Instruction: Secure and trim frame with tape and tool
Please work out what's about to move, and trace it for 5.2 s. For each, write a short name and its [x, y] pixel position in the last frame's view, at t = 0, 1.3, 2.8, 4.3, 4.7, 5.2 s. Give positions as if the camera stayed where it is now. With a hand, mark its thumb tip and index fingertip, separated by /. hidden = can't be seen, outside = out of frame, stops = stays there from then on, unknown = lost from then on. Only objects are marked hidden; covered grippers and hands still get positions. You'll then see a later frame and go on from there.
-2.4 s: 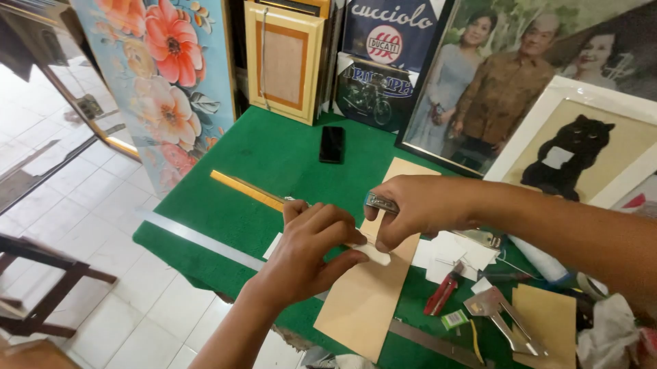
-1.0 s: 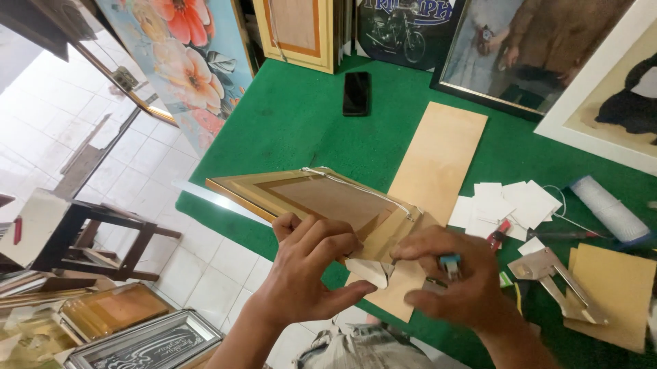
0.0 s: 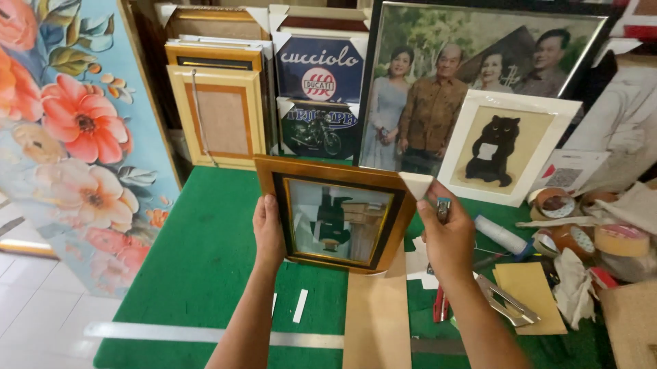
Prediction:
gold frame with single graduate portrait: [334, 218] [304, 239] [312, 237] [314, 232] stops
small blue and metal stapler: [442, 209] [426, 268] [442, 247] [432, 234] [407, 255] [406, 244]
white paper corner piece: [416, 184] [218, 207] [228, 206] [233, 199] stops
white paper corner piece: hidden [430, 250] [429, 218] [400, 216] [404, 215] [398, 216]
left hand: [268, 198]/[277, 213] [373, 229]/[350, 217] [390, 238]/[398, 217] [395, 224]/[395, 210] [396, 221]/[393, 212] [393, 219]/[393, 216]
right hand: [421, 205]/[429, 187] [409, 271]/[414, 263] [432, 231]/[436, 224] [406, 224]/[418, 215] [399, 251]/[419, 227] [399, 237]/[415, 218]

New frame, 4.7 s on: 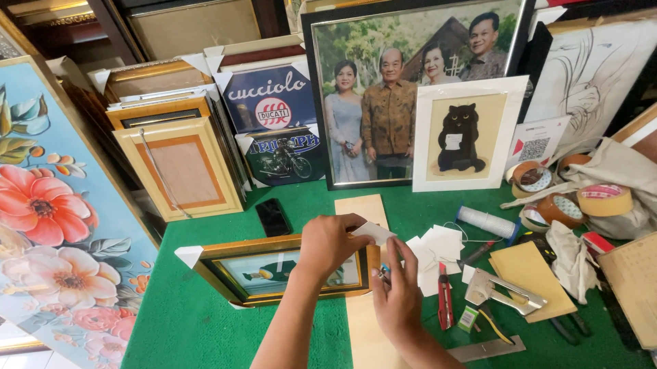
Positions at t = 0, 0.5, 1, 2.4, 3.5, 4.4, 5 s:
gold frame with single graduate portrait: [285, 270] [283, 268] [275, 275] [279, 331] [276, 332] [277, 324] [279, 321]
small blue and metal stapler: [384, 274] [381, 262] [394, 258] [390, 323] hidden [384, 319] [407, 307]
white paper corner piece: [189, 255] [187, 256] [178, 270] outside [167, 366] [170, 352] [178, 346]
white paper corner piece: [374, 232] [368, 234] [368, 245] [388, 348] [383, 350] [376, 349] [374, 351]
left hand: [367, 239]/[363, 230] [363, 238]/[363, 234] [372, 250]/[362, 237] [373, 345]/[384, 331] [373, 344]/[383, 313] [367, 343]/[365, 311] [368, 344]/[371, 323]
right hand: [376, 271]/[390, 241] [373, 256]/[385, 231] [373, 256]/[379, 233] [396, 355]/[382, 306] [382, 347]/[390, 328] [386, 357]/[370, 309] [397, 324]/[384, 304]

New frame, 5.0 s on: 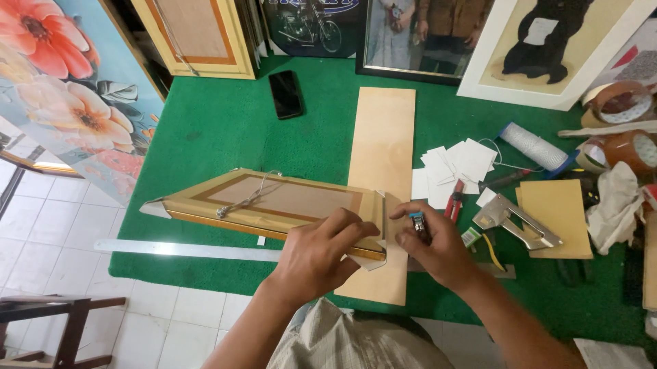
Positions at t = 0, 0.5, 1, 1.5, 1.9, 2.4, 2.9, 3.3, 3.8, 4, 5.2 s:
gold frame with single graduate portrait: [272, 207] [280, 148] [292, 143] [298, 147] [294, 150] [286, 150] [276, 160] [276, 158] [288, 162] [299, 156] [334, 135]
small blue and metal stapler: [419, 224] [442, 150] [437, 126] [427, 114] [410, 139] [409, 137] [425, 163] [431, 153] [438, 184] [420, 133] [397, 167]
white paper corner piece: [154, 208] [161, 113] [174, 93] [183, 94] [180, 100] [171, 102] [159, 125] [155, 124] [175, 135] [195, 127] [266, 101]
white paper corner piece: [370, 260] [393, 153] [398, 127] [391, 128] [394, 124] [389, 128] [394, 156] [397, 152] [394, 172] stops
left hand: [365, 252]/[375, 233] [389, 156]/[383, 145] [392, 125]/[387, 115] [390, 122]/[389, 107] [390, 125]/[391, 114] [380, 127]/[387, 123] [380, 155]/[383, 146] [380, 155]/[386, 145] [387, 171]/[385, 158] [392, 172]/[389, 159] [399, 168]/[393, 147]
right hand: [402, 239]/[393, 216] [410, 148]/[404, 138] [404, 126]/[406, 115] [406, 108]/[406, 124] [393, 133]/[393, 106] [391, 140]/[397, 120] [381, 167]/[396, 129] [384, 167]/[403, 124] [430, 133]/[427, 147] [417, 153]/[406, 134] [393, 176]/[385, 156]

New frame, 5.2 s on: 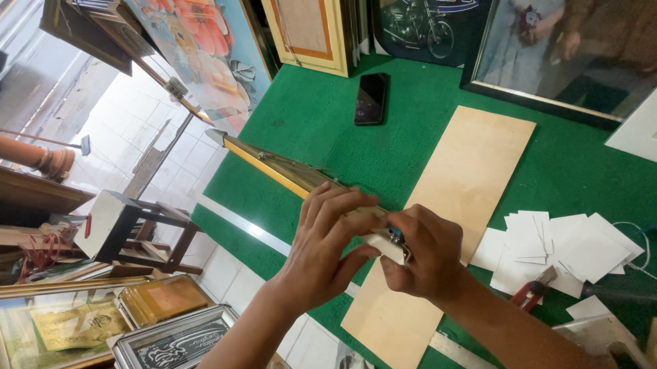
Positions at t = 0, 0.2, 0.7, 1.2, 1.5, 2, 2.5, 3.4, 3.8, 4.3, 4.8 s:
gold frame with single graduate portrait: [303, 187] [305, 187] [309, 189] [312, 191] [314, 190] [312, 195] [299, 189] [293, 176] [334, 162] [347, 193] [418, 205]
small blue and metal stapler: [398, 241] [399, 240] [399, 241] [399, 241] [407, 237] [425, 235] [434, 265] [333, 238] [503, 305] outside hidden
white paper corner piece: [216, 136] [218, 136] [221, 137] [223, 141] [225, 139] [221, 142] [202, 136] [201, 89] [218, 145] [231, 131] [301, 117]
white paper corner piece: [385, 247] [391, 250] [392, 249] [395, 250] [390, 248] [374, 261] [374, 252] [398, 185] [296, 12] outside [624, 47]
left hand: [373, 251]/[382, 220] [379, 247]/[400, 213] [378, 248]/[401, 216] [379, 251]/[402, 216] [382, 247]/[391, 202] [361, 262]/[364, 252] [364, 251]/[364, 245] [220, 113]/[248, 112] [264, 75]/[274, 70] [344, 88]/[341, 50] [291, 180]/[310, 162]
right hand: [386, 250]/[389, 220] [388, 250]/[392, 218] [388, 248]/[393, 229] [392, 250]/[398, 232] [385, 252]/[391, 215] [395, 274]/[406, 214] [379, 276]/[395, 240] [407, 177]/[416, 174] [492, 298]/[513, 297] [588, 278]/outside [590, 208]/[579, 207]

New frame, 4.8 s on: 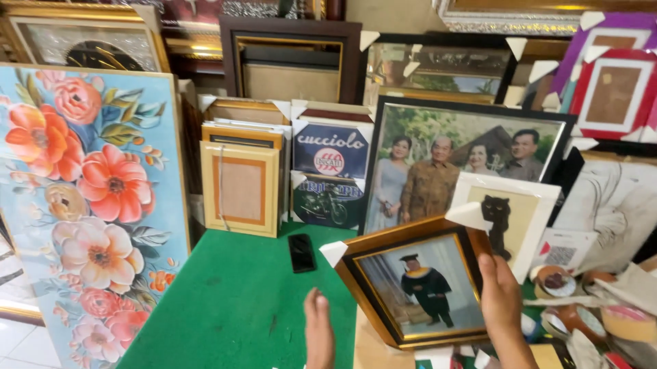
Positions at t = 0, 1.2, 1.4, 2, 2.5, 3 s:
gold frame with single graduate portrait: [421, 285] [330, 176] [329, 184] [321, 182] [325, 182] [328, 179]
white paper corner piece: [333, 252] [275, 122] [284, 133] [283, 138] [287, 139] [295, 132]
white paper corner piece: [469, 215] [390, 133] [379, 145] [366, 147] [365, 144] [368, 141]
left hand: [319, 300]/[316, 290] [281, 166]/[265, 147] [290, 169]/[274, 158] [296, 169]/[276, 161] [304, 170]/[280, 164] [305, 162]/[287, 157]
right hand: [487, 257]/[478, 265] [365, 164]/[374, 164] [359, 167]/[368, 169] [347, 158]/[357, 160] [341, 156]/[364, 160] [339, 145]/[362, 153]

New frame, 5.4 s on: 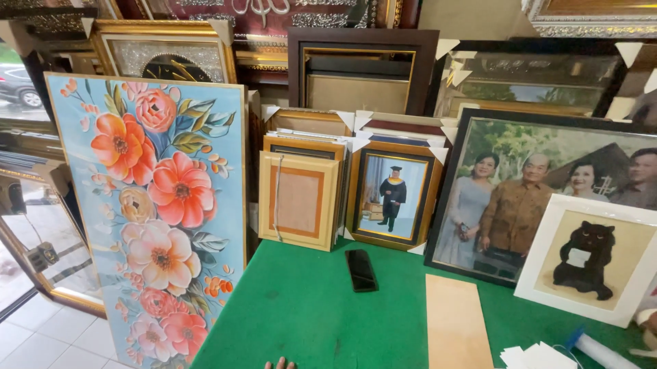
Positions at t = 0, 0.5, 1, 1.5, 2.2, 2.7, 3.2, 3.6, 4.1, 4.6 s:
gold frame with group graduation photo: [297, 201] [297, 201] [297, 201] [301, 199] [306, 283] [347, 290] [411, 311] [425, 325] [425, 322] [434, 322]
white paper square: hidden hidden hidden hidden hidden hidden hidden [577, 363] [561, 345] [584, 320]

